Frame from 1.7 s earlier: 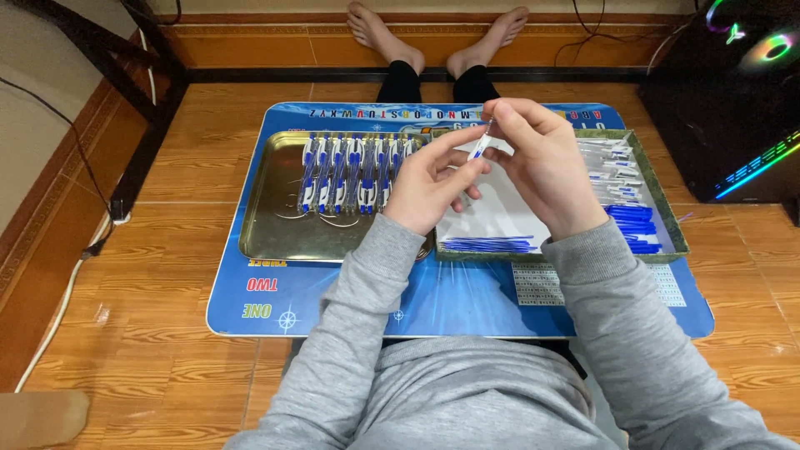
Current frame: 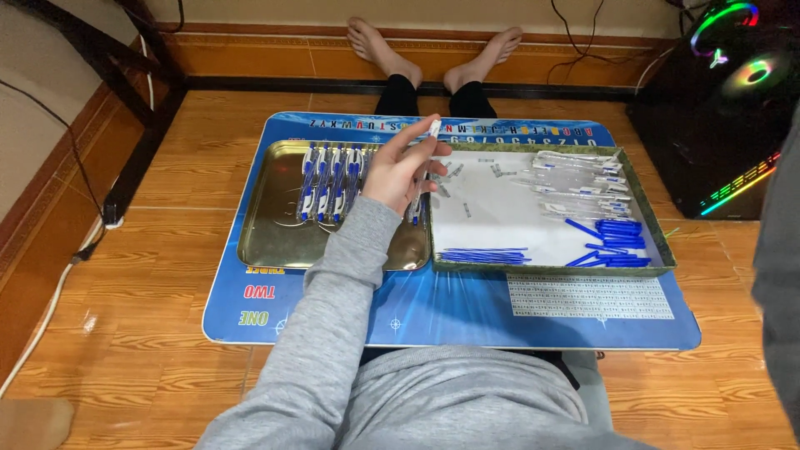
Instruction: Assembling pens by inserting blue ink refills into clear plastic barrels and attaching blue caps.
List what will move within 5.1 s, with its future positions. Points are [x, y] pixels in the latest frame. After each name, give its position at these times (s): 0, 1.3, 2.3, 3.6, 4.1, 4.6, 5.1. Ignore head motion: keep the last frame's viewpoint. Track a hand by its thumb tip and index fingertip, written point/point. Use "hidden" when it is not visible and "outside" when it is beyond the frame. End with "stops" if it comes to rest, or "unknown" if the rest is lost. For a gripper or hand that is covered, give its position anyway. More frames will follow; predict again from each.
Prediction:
clear pen barrel with white clip: [425, 156] [426, 174] [435, 182] [438, 179] [418, 168] stops
thin blue ink refill: hidden [465, 199] [488, 175] [478, 163] hidden hidden hidden
left hand: [431, 137]/[434, 116] [435, 150]/[437, 139] [459, 178]/[465, 170] [458, 171]/[462, 164] [445, 160]/[443, 155] stops

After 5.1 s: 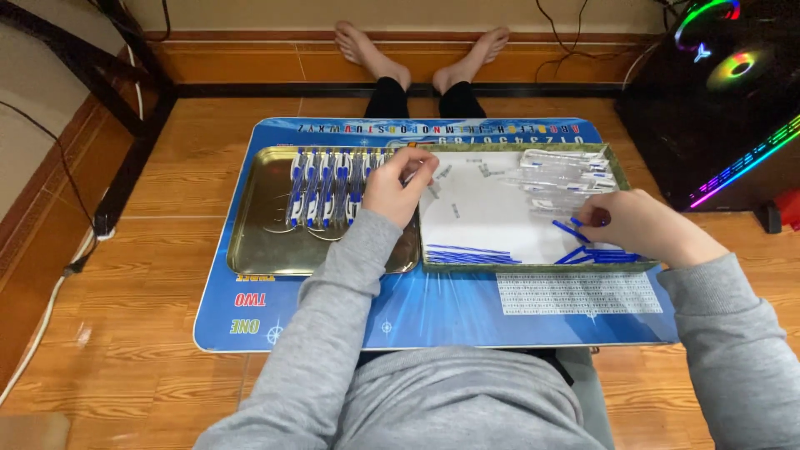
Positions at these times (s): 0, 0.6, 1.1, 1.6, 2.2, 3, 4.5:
clear pen barrel with white clip: [410, 174] [411, 177] [439, 183] [468, 195] [471, 199] [444, 175] [247, 171]
blue pen cap: [579, 224] [572, 209] [530, 172] [521, 168] [513, 185] [471, 152] [237, 136]
left hand: [433, 168]/[431, 163] [434, 170]/[431, 165] [467, 170]/[469, 162] [496, 189]/[498, 182] [501, 196]/[500, 184] [471, 168]/[466, 147] [252, 151]/[227, 143]
right hand: [585, 237]/[585, 229] [571, 221]/[576, 211] [536, 175]/[539, 143] [529, 166]/[534, 137] [522, 167]/[528, 157] [532, 174]/[519, 151] [512, 192]/[495, 189]

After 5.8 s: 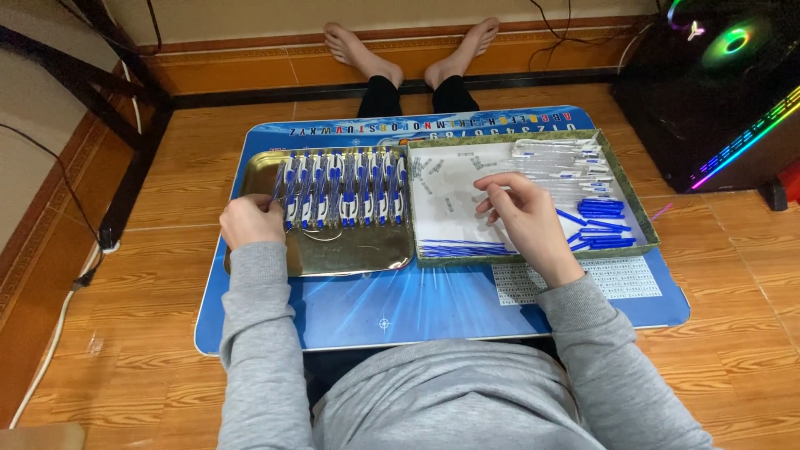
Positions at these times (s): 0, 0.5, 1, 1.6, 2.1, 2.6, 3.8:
clear pen barrel with white clip: hidden hidden [523, 176] [491, 156] [399, 148] [389, 137] [396, 142]
left hand: [274, 207]/[268, 204] [275, 199]/[274, 199] [368, 147]/[372, 131] [425, 165]/[436, 156] [389, 132]/[407, 145] [396, 133]/[395, 130] [400, 139]/[404, 138]
right hand: [494, 188]/[476, 186] [501, 180]/[489, 177] [528, 189]/[526, 169] [514, 165]/[517, 157] [432, 187]/[423, 156] [435, 176]/[433, 164] [435, 164]/[432, 157]

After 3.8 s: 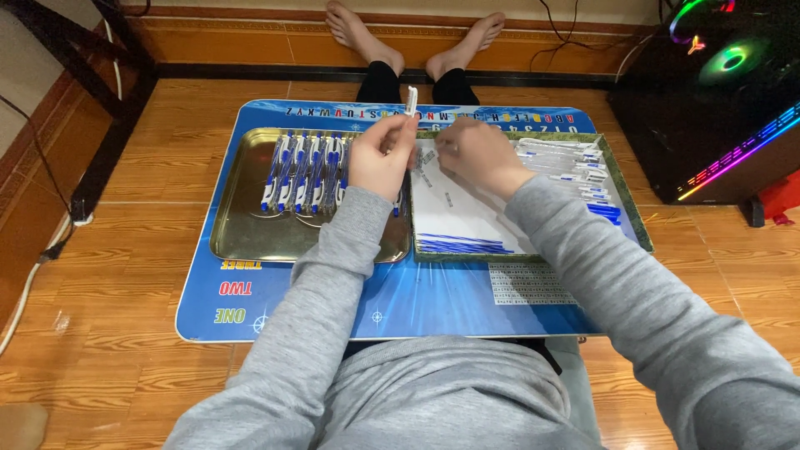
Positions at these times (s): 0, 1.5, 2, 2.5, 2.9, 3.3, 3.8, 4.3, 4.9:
clear pen barrel with white clip: [409, 125] [415, 137] [417, 137] [419, 150] [426, 160] [422, 157] stops
thin blue ink refill: hidden hidden [469, 241] [470, 191] [484, 134] [486, 130] hidden hidden hidden
left hand: [414, 122]/[416, 121] [427, 137]/[428, 113] [428, 139]/[431, 115] [440, 144]/[435, 138] [449, 155]/[453, 144] [446, 148]/[447, 143] [445, 145]/[443, 133] [442, 146]/[442, 134] [440, 152]/[442, 141]
right hand: [443, 153]/[440, 145] [453, 163]/[451, 162] [476, 243]/[488, 241] [490, 185]/[483, 180] [527, 99]/[510, 113] [541, 89]/[518, 108] [517, 192]/[522, 171] [571, 224]/[571, 205] [590, 225]/[587, 217]

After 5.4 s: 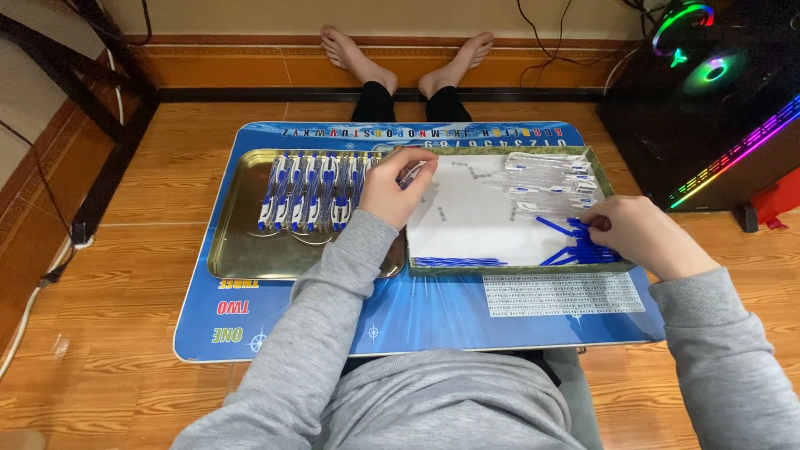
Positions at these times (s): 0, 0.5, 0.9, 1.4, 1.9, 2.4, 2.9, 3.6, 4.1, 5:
clear pen barrel with white clip: [409, 172] [419, 178] [417, 177] [417, 173] [419, 177] [421, 176] [412, 169] [403, 160] [248, 151] [234, 148]
blue pen cap: [578, 224] [502, 161] [459, 155] [454, 153] [451, 161] [441, 167] [432, 151] [422, 137] [213, 109] hidden
left hand: [433, 170]/[433, 162] [443, 173]/[444, 161] [442, 171]/[445, 162] [438, 169]/[439, 157] [441, 173]/[442, 161] [441, 173]/[440, 165] [430, 166]/[432, 153] [423, 151]/[413, 124] [230, 123]/[241, 122] [235, 158]/[231, 159]
right hand: [594, 234]/[586, 218] [521, 147]/[529, 123] [472, 144]/[479, 123] [471, 142]/[475, 129] [463, 151]/[466, 145] [456, 167]/[444, 168] [482, 157]/[463, 155] [459, 184]/[443, 182] [458, 186]/[443, 186] [453, 191]/[440, 191]

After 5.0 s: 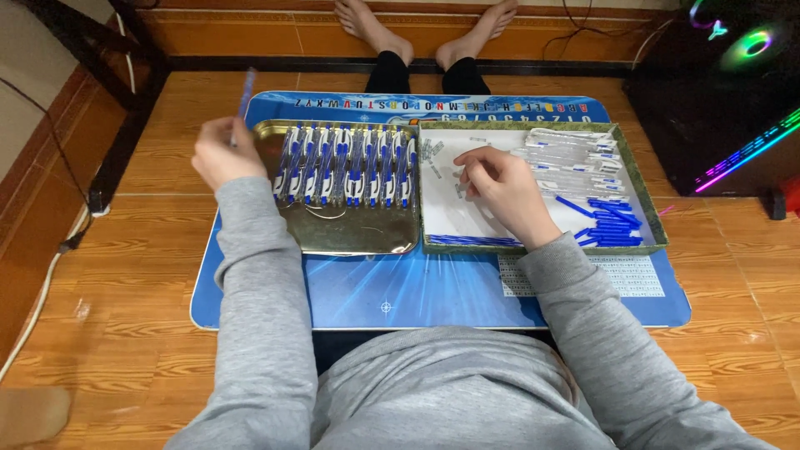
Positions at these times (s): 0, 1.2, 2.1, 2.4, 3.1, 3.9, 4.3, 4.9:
clear pen barrel with white clip: [242, 115] [284, 146] [279, 151] [280, 148] [276, 155] stops
clear pen barrel with white clip: hidden hidden hidden hidden hidden [552, 157] [551, 155] [479, 116]
left hand: [244, 126]/[240, 127] [266, 167]/[264, 162] [271, 167]/[268, 159] [272, 169]/[270, 161] [274, 170]/[270, 166] [273, 167]/[266, 160] [307, 161]/[298, 144] [445, 136]/[448, 118]
right hand: [471, 166]/[457, 166] [470, 167]/[456, 167] [469, 168]/[454, 168] [469, 169]/[454, 167] [524, 159]/[525, 145] [563, 163]/[567, 151] [561, 166]/[566, 156] [493, 124]/[489, 114]

